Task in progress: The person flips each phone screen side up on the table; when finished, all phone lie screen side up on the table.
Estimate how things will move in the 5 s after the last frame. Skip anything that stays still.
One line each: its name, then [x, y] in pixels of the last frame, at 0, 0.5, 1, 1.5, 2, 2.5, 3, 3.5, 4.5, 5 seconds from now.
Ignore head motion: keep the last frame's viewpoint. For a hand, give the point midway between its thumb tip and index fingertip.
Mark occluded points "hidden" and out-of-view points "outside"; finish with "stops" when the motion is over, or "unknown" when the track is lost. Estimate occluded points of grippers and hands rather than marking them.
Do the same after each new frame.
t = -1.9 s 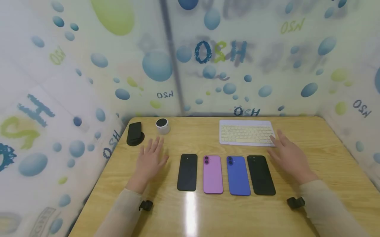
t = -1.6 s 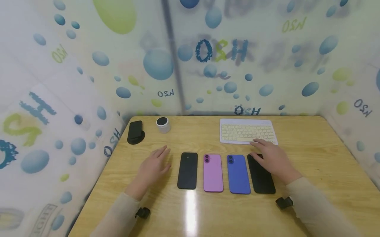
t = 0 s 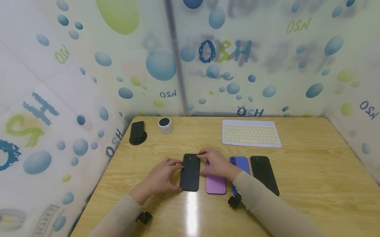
left hand: [179, 179] [181, 179] [187, 179] [188, 176] [185, 173] [181, 172] [175, 173] [175, 176] [198, 178] [204, 181]
right hand: [195, 165] [195, 162] [196, 160] [192, 161] [187, 160] [187, 161] [190, 166] [191, 166] [218, 165] [219, 167]

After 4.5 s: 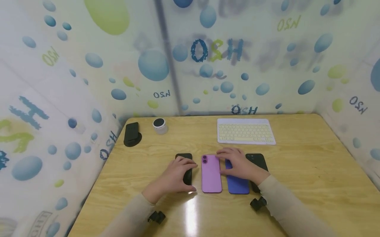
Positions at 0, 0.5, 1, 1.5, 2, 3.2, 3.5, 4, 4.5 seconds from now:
pink phone: [211, 174] [211, 174] [211, 173] [211, 173] [212, 172] [205, 171] [202, 170] [200, 170] [205, 171]
left hand: [194, 178] [200, 181] [201, 179] [201, 179] [205, 179] [201, 173] [198, 173] [193, 172] [194, 175]
right hand: [214, 164] [215, 166] [215, 166] [215, 163] [215, 161] [202, 160] [201, 160] [203, 164] [210, 164]

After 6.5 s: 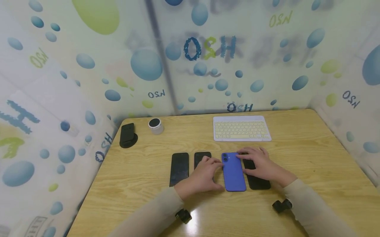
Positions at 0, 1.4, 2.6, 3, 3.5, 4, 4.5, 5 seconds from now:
blue phone: [233, 172] [232, 171] [225, 168] [222, 168] [221, 169] [228, 171] stops
left hand: [221, 177] [223, 178] [221, 172] [218, 172] [213, 172] [217, 176] [219, 177] [228, 174]
right hand: [236, 163] [237, 159] [223, 157] [221, 158] [224, 163] [232, 164] [233, 164] [246, 162]

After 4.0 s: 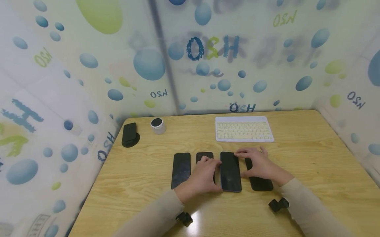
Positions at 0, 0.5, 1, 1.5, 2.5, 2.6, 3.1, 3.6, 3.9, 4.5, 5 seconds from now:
large black phone: [259, 171] [259, 171] [259, 171] [258, 170] [257, 172] [257, 172] [259, 170] [256, 168] [254, 167] [248, 167] [246, 167]
left hand: [219, 176] [221, 178] [230, 175] [246, 179] [247, 179] [247, 179] [249, 179] [251, 177] [251, 173] [245, 170] [240, 169]
right hand: [234, 164] [235, 165] [248, 163] [260, 163] [262, 165] [262, 164] [264, 160] [258, 158] [255, 157] [248, 157] [249, 163]

